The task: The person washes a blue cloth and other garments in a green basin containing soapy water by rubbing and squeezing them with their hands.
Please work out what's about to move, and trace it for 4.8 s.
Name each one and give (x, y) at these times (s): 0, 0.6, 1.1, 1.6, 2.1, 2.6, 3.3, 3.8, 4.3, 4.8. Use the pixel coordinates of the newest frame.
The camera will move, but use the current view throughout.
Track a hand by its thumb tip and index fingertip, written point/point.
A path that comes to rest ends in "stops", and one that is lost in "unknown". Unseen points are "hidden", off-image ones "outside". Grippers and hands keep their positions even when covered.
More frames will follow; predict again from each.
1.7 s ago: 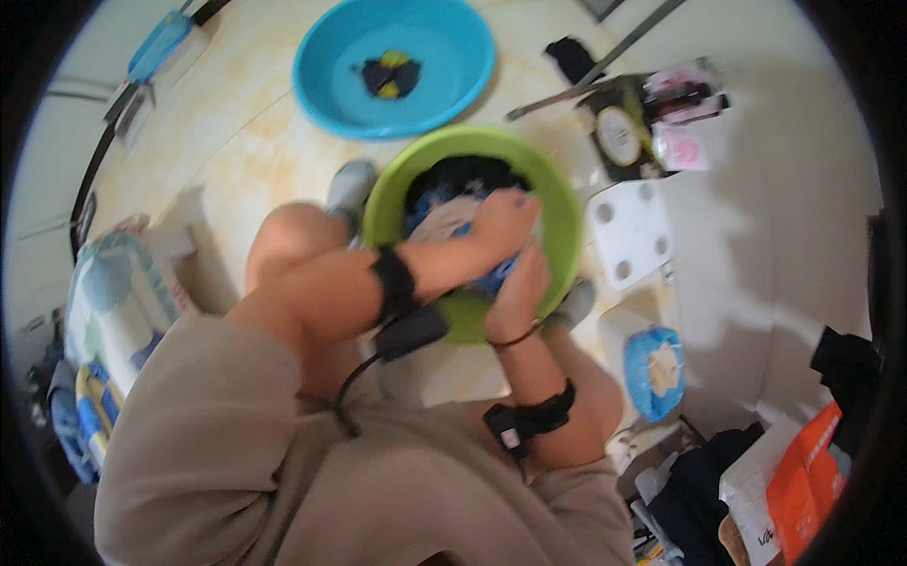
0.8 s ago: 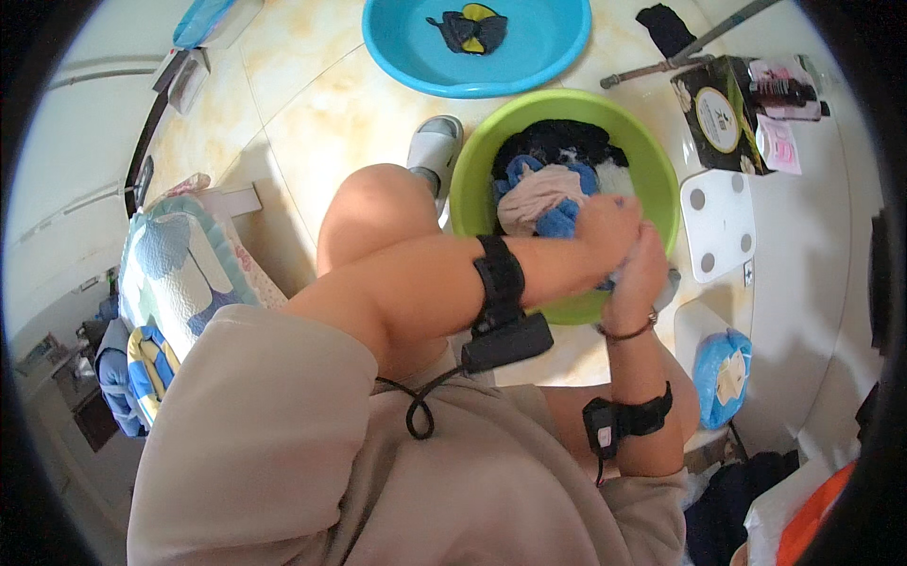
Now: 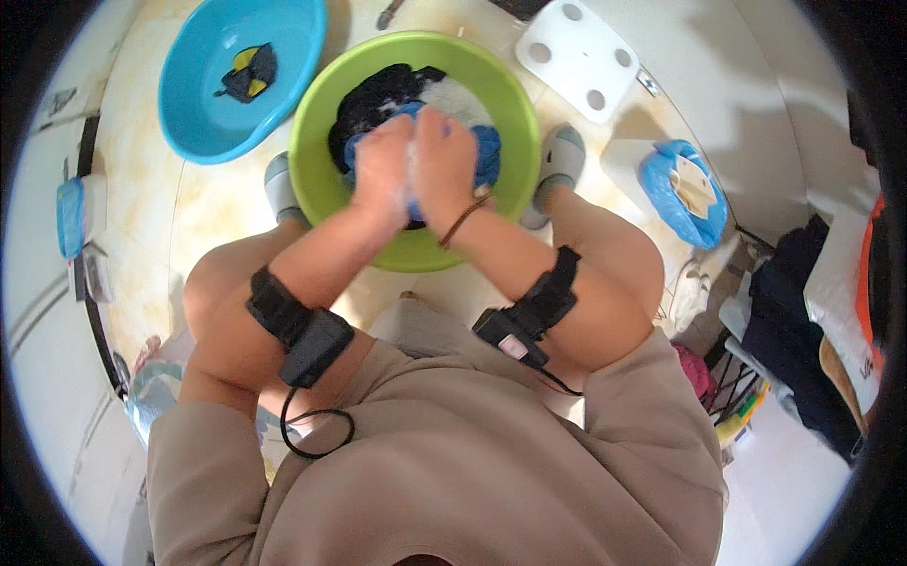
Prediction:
blue cloth garment: (414, 156) (426, 154) (427, 144) (420, 167) (430, 163) (426, 145) (427, 161) (418, 144) (433, 140) (413, 170)
left hand: (421, 137)/(411, 139) (384, 115)/(390, 129) (389, 108)/(398, 127) (408, 118)/(424, 132) (410, 120)/(429, 134) (411, 114)/(421, 134) (419, 121)/(424, 128) (418, 122)/(420, 128) (430, 119)/(421, 130) (389, 70)/(412, 85)
right hand: (421, 116)/(414, 135) (398, 134)/(390, 160) (400, 119)/(394, 146) (427, 108)/(417, 132) (441, 107)/(432, 132) (433, 130)/(426, 150) (434, 100)/(428, 126) (437, 113)/(429, 133) (428, 116)/(417, 138) (418, 86)/(410, 106)

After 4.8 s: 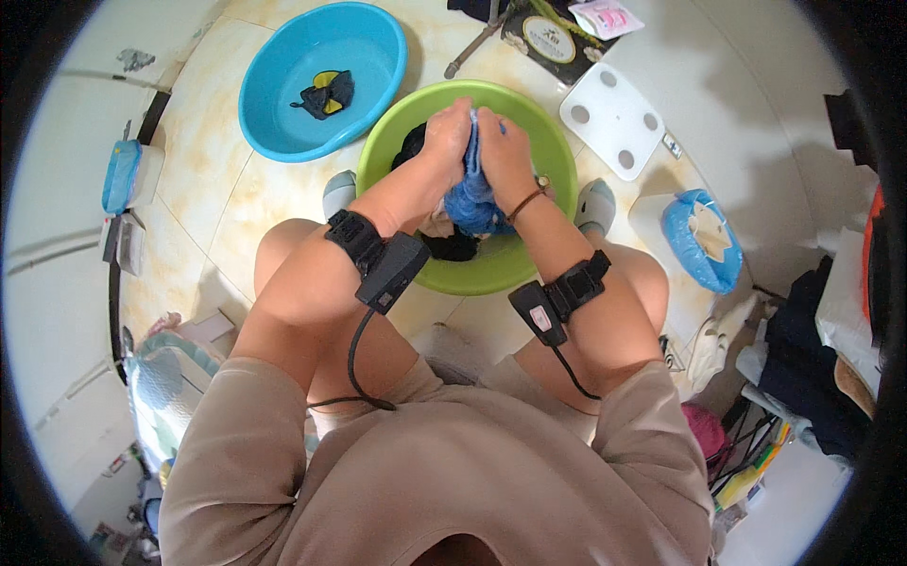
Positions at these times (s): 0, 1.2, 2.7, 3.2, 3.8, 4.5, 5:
blue cloth garment: (472, 184) (501, 208) (460, 191) (478, 178) (462, 169) (459, 167) (454, 163)
left hand: (463, 97)/(479, 114) (475, 167)/(485, 179) (478, 169)/(477, 164) (474, 178)/(501, 172) (456, 154)/(484, 158) (440, 143)/(463, 149) (441, 140)/(476, 146)
right hand: (486, 112)/(475, 131) (499, 171)/(488, 188) (485, 217)/(488, 205) (478, 206)/(491, 162) (467, 196)/(473, 178) (448, 189)/(470, 152) (446, 169)/(458, 157)

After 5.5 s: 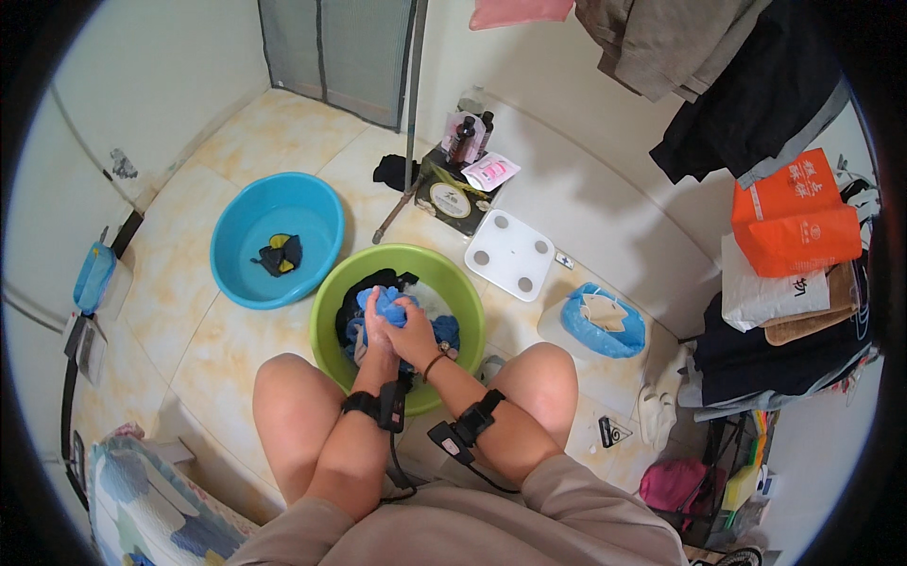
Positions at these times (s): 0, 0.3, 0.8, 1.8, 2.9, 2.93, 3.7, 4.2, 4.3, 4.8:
blue cloth garment: (387, 308) (381, 313) (380, 313) (388, 315) (394, 316) (395, 317) (400, 296) (384, 310) stops
left hand: (372, 290)/(392, 299) (369, 304)/(392, 307) (371, 302)/(392, 305) (378, 299)/(397, 295) (400, 301)/(415, 294) (401, 302)/(415, 296) (381, 280)/(402, 273) (386, 277)/(406, 279) (395, 284)/(407, 284) (381, 290)/(391, 291)
right hand: (379, 322)/(393, 308) (371, 320)/(376, 305) (370, 324)/(366, 311) (388, 298)/(405, 298) (398, 299)/(415, 294) (402, 294)/(418, 291) (398, 315)/(416, 297) (386, 307)/(398, 304) (397, 286)/(408, 289) (381, 315)/(390, 315)

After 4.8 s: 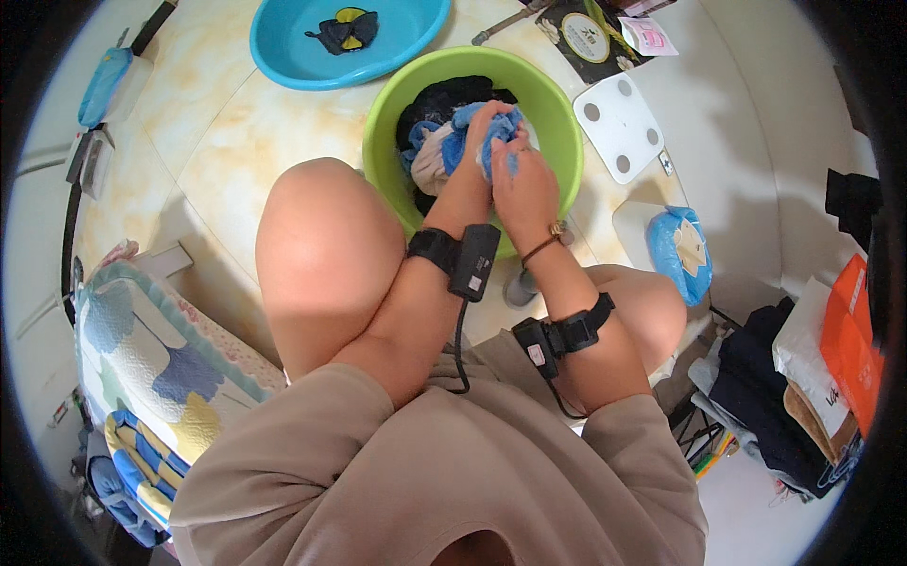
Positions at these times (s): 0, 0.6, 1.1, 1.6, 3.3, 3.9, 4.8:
blue cloth garment: (490, 139) (497, 132) (494, 132) (528, 140) (503, 141) (529, 149) (491, 139)
left hand: (498, 105)/(512, 112) (503, 101)/(522, 102) (510, 104)/(520, 107) (539, 122)/(547, 126) (500, 102)/(516, 109) (524, 105)/(545, 110) (487, 106)/(504, 110)
right hand: (497, 138)/(504, 142) (499, 135)/(506, 143) (521, 117)/(526, 123) (545, 90)/(552, 101) (525, 98)/(517, 127) (548, 89)/(545, 108) (508, 122)/(508, 134)

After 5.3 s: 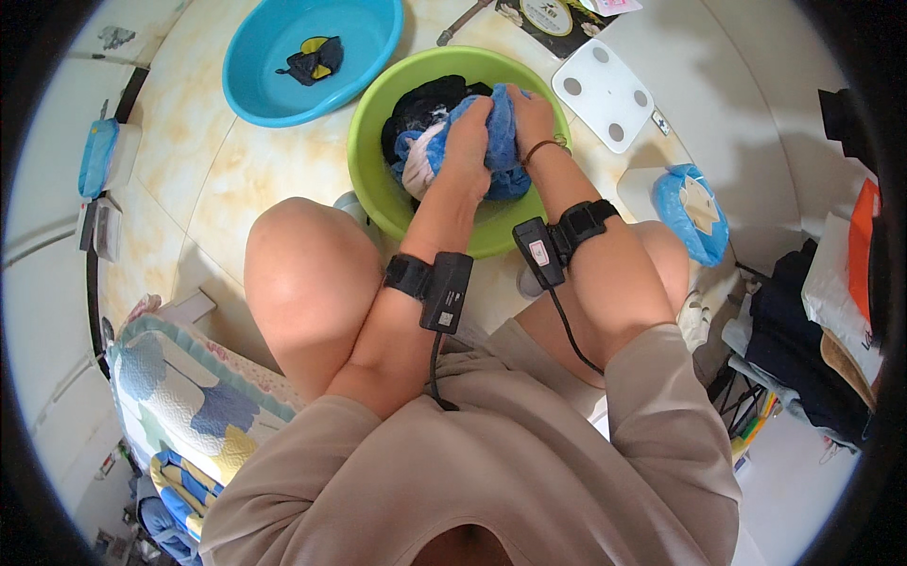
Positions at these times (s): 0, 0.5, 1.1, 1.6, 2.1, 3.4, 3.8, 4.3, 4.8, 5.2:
blue cloth garment: (497, 134) (460, 130) (453, 131) (445, 125) (445, 138) (450, 145) (446, 145) (484, 135) (460, 134) (458, 145)
left hand: (483, 100)/(501, 101) (477, 111)/(495, 112) (465, 102)/(482, 114) (436, 98)/(461, 118) (454, 97)/(473, 111) (431, 106)/(461, 114) (431, 105)/(458, 104) (455, 104)/(479, 102) (436, 118)/(479, 108) (435, 122)/(469, 115)
right hand: (507, 83)/(506, 95) (469, 94)/(479, 103) (451, 124)/(461, 131) (426, 162)/(433, 162) (455, 136)/(459, 151) (442, 149)/(455, 132) (445, 117)/(458, 114) (487, 86)/(500, 102) (453, 134)/(464, 111) (442, 154)/(459, 143)

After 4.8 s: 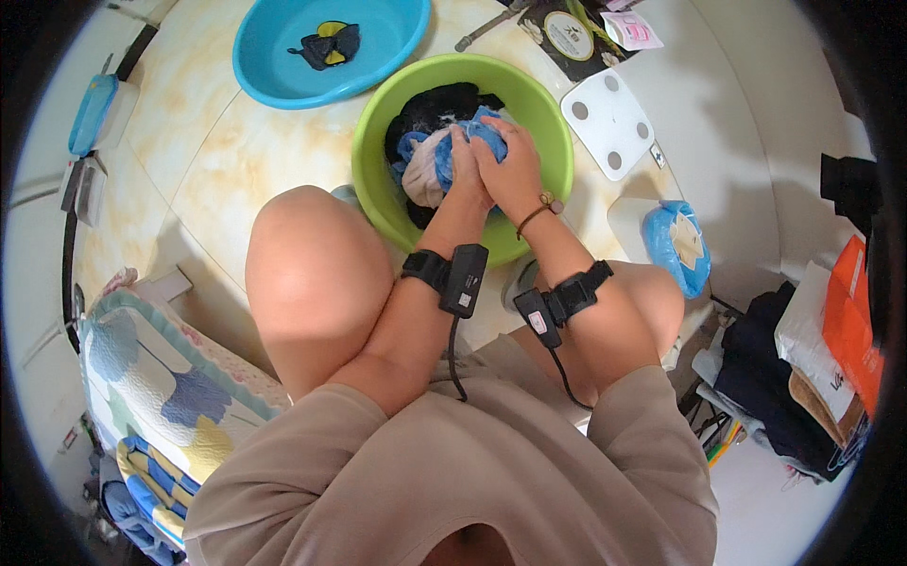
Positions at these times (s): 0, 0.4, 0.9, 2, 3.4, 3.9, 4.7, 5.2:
blue cloth garment: (478, 144) (474, 155) (470, 163) (485, 171) (481, 178) (478, 175) (486, 166) (506, 166)
left hand: (455, 124)/(499, 121) (452, 127)/(486, 126) (452, 123)/(478, 127) (475, 131)/(488, 135) (475, 147)/(497, 145) (471, 146)/(491, 142) (487, 134)/(505, 136) (500, 144)/(519, 145)
right hand: (473, 143)/(487, 122) (463, 163)/(478, 154) (470, 138)/(490, 139) (478, 172)/(490, 170) (475, 190)/(485, 177) (472, 183)/(485, 172) (490, 139)/(502, 134) (507, 143)/(518, 141)

